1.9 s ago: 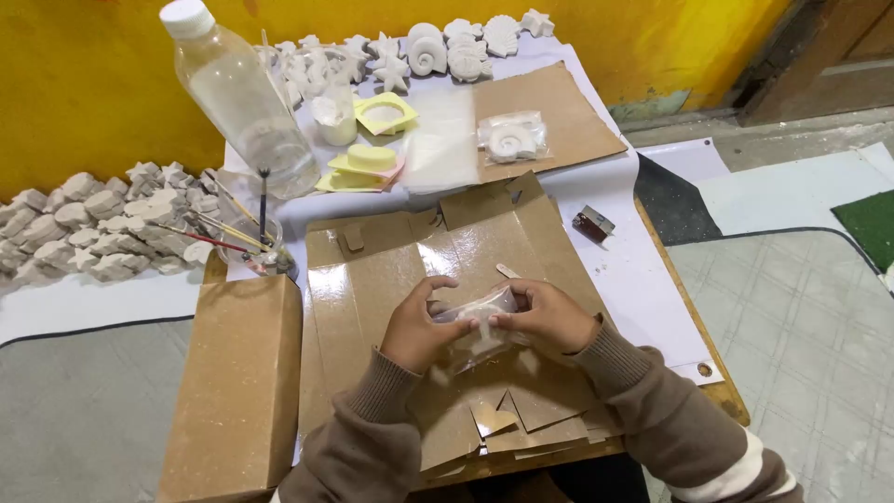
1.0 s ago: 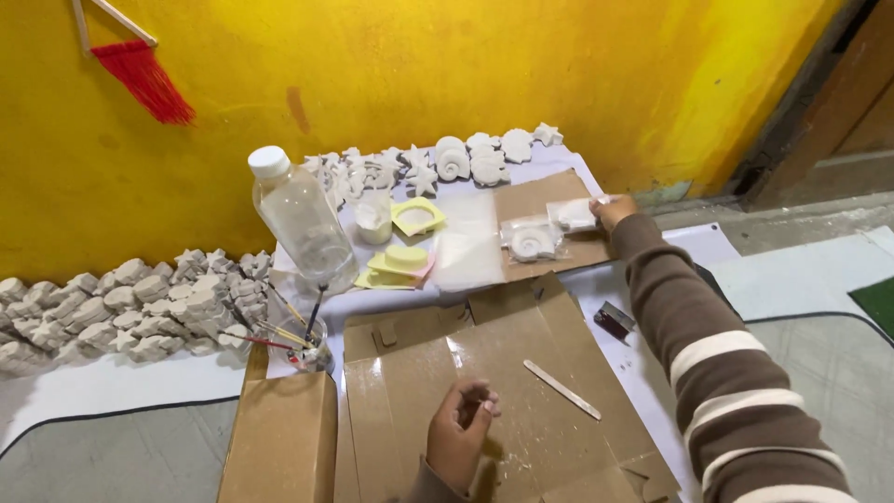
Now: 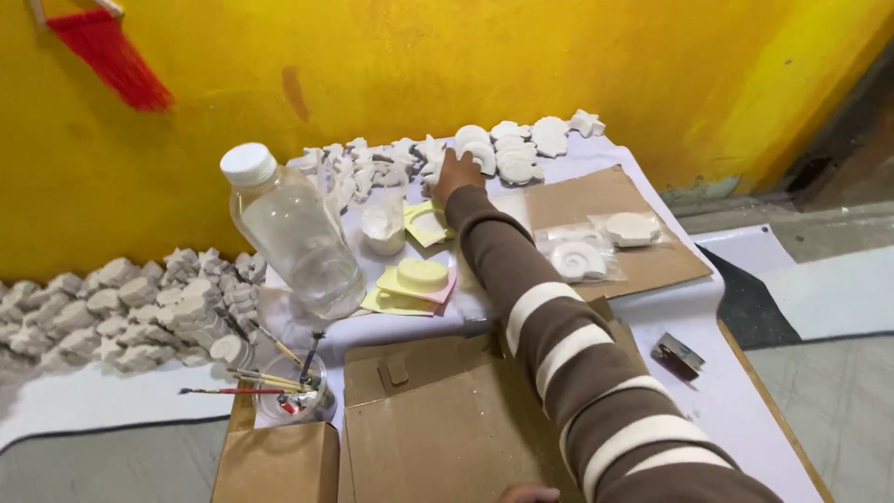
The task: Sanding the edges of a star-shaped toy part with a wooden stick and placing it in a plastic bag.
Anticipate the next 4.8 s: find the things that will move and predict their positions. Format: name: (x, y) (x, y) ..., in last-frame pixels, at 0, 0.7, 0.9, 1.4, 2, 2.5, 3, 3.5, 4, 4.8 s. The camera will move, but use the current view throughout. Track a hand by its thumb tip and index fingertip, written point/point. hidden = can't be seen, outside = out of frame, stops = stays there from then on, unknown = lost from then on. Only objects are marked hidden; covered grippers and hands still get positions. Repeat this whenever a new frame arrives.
white plaster star: (434, 176) (494, 127) (527, 184) (525, 477) (487, 444) (535, 483) (533, 485) (526, 479) stops
flat wooden stick: (619, 465) (619, 465) (619, 465) (619, 465) (582, 468) (577, 480) (565, 502) outside outside outside
left hand: (541, 488)/(544, 473) (532, 499)/(534, 482) (526, 501)/(531, 483) (511, 486)/(524, 471) (493, 471)/(486, 450) outside/(539, 480) outside/(536, 481) outside/(530, 479) outside/(528, 477) outside/(529, 475)
right hand: (434, 188)/(451, 158) (481, 146)/(497, 129) (517, 212)/(521, 185) outside/(524, 490) (598, 476)/(603, 466) (598, 494)/(584, 475) outside/(574, 500) outside stops

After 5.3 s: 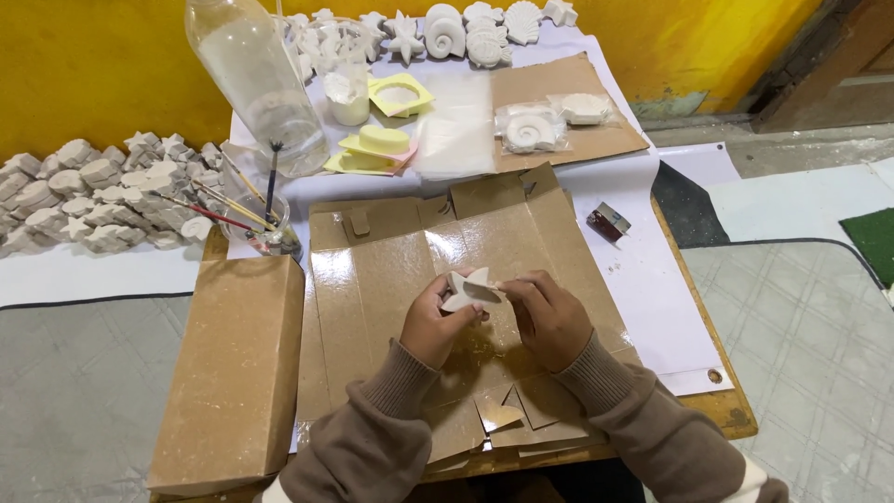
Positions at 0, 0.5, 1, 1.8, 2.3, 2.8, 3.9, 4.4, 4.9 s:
white plaster star: (469, 291) (462, 285) (447, 280) (449, 282) (455, 284) (450, 281) (467, 287) stops
flat wooden stick: (487, 289) (484, 289) (495, 280) (471, 302) (470, 299) (467, 304) (479, 285) stops
left hand: (478, 308)/(468, 271) (469, 301)/(458, 265) (433, 277)/(437, 269) (421, 269)/(441, 259) (424, 272)/(445, 262) (419, 268)/(441, 260) (442, 275)/(459, 266) (430, 276)/(456, 265) (435, 278)/(459, 267)
right hand: (513, 290)/(503, 285) (512, 291)/(502, 287) (520, 288)/(511, 278) (491, 305)/(477, 300) (491, 302)/(477, 296) (492, 305)/(478, 300) (500, 296)/(490, 292) stops

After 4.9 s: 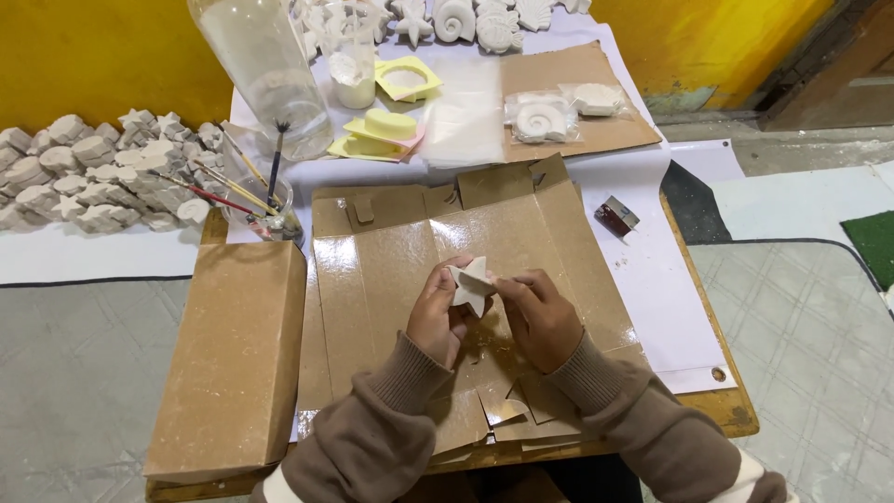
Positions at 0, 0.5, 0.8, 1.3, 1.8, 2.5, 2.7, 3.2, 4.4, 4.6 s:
white plaster star: (471, 285) (470, 286) (474, 286) (474, 289) (474, 283) (495, 290) (493, 291) (493, 288) (469, 306) (470, 308)
flat wooden stick: (482, 282) (477, 285) (478, 282) (479, 282) (507, 266) (529, 259) (517, 275) (525, 271) (484, 288) (482, 284)
left hand: (439, 270)/(463, 259) (438, 267)/(464, 260) (449, 271)/(472, 264) (446, 269)/(471, 263) (441, 264)/(471, 258) (493, 312)/(483, 262) (484, 302)/(478, 256) (474, 285)/(483, 254) (420, 262)/(474, 293) (420, 262)/(475, 297)
right hand: (508, 288)/(494, 281) (504, 294)/(492, 291) (509, 291)/(494, 288) (508, 290)/(494, 287) (526, 277)/(518, 266) (556, 266)/(543, 256) (547, 274)/(533, 273) (552, 274)/(540, 267) (515, 290)/(493, 287) (514, 287)/(496, 283)

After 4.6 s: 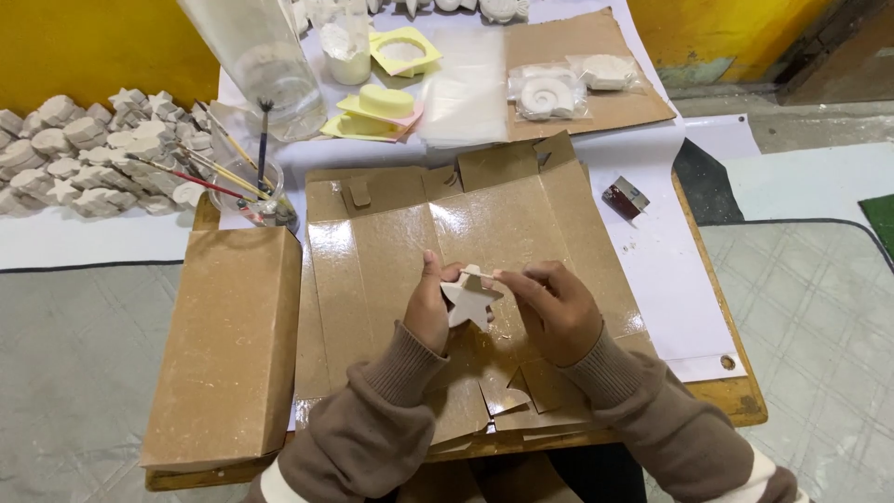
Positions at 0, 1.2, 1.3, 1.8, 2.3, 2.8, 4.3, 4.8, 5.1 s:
white plaster star: (471, 299) (462, 286) (462, 291) (463, 293) (464, 291) (452, 282) (453, 290) stops
flat wooden stick: (483, 275) (467, 299) (471, 287) (466, 292) (463, 289) (468, 289) (480, 285) (472, 288) (466, 288)
left hand: (418, 252)/(476, 288) (414, 248)/(474, 274) (414, 245)/(479, 273) (417, 245)/(479, 276) (420, 248)/(479, 276) (403, 244)/(466, 269) stops
right hand: (517, 278)/(498, 274) (501, 298)/(480, 293) (506, 291)/(488, 284) (499, 292)/(479, 286) (500, 289)/(476, 283) (502, 290)/(485, 285) (519, 283)/(496, 281) (510, 289)/(488, 286) (507, 289)/(488, 284)

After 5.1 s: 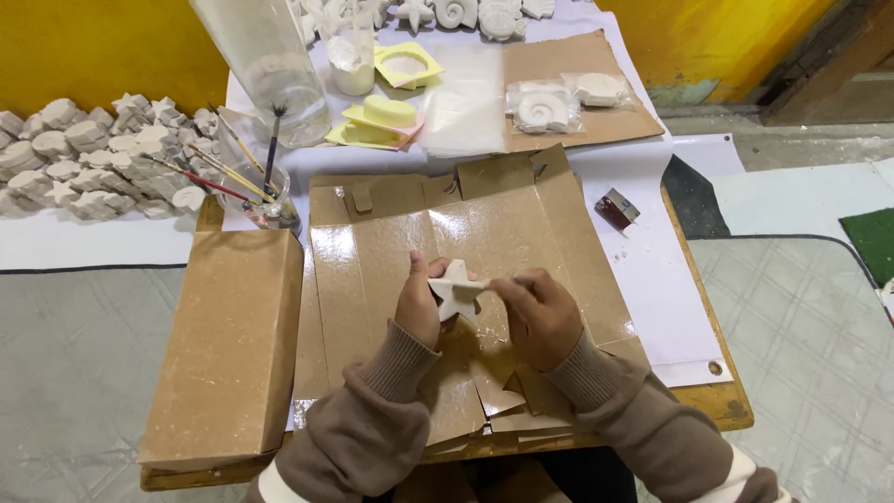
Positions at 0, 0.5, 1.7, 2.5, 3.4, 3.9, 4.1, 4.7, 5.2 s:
white plaster star: (455, 291) (446, 284) (459, 283) (460, 283) (484, 267) (498, 284) (497, 283) (490, 280) (487, 279)
flat wooden stick: (468, 285) (537, 252) (537, 252) (537, 252) (526, 251) (501, 292) (502, 291) (501, 286) (520, 290)
left hand: (410, 243)/(469, 269) (403, 247)/(460, 264) (432, 257)/(474, 270) (419, 259)/(471, 272) (497, 296)/(481, 249) (509, 317)/(501, 260) (505, 312)/(498, 258) (501, 309)/(490, 256) (504, 306)/(486, 251)
right hand: (506, 288)/(488, 282) (537, 269)/(530, 218) (483, 333)/(465, 278) (485, 366)/(465, 331) (550, 259)/(546, 256) (527, 282)/(520, 281) (529, 285)/(521, 284) (528, 283)/(519, 280) (543, 283)/(530, 281)

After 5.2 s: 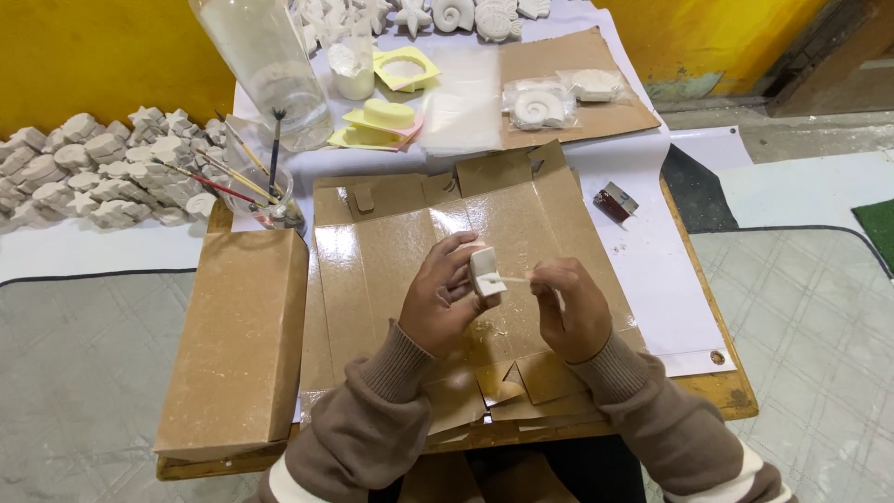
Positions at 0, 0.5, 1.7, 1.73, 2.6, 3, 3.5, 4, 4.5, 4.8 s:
flat wooden stick: (514, 279) (498, 256) (478, 283) (478, 284) (502, 268) (510, 262) (503, 260) (500, 260) (491, 272) (497, 278)
left hand: (502, 297)/(485, 245) (503, 307)/(490, 253) (492, 306)/(479, 253) (492, 305)/(480, 252) (483, 300)/(476, 257) (494, 309)/(487, 245) (493, 296)/(483, 256) (501, 306)/(493, 265) (493, 299)/(479, 254) (493, 295)/(480, 251)
right hand: (540, 275)/(527, 273) (527, 262)/(519, 255) (517, 283)/(508, 283) (517, 284)/(509, 283) (535, 271)/(525, 266) (536, 269)/(526, 259) (537, 264)/(522, 255) (531, 263)/(518, 257) (524, 275)/(512, 271) (529, 277)/(518, 274)

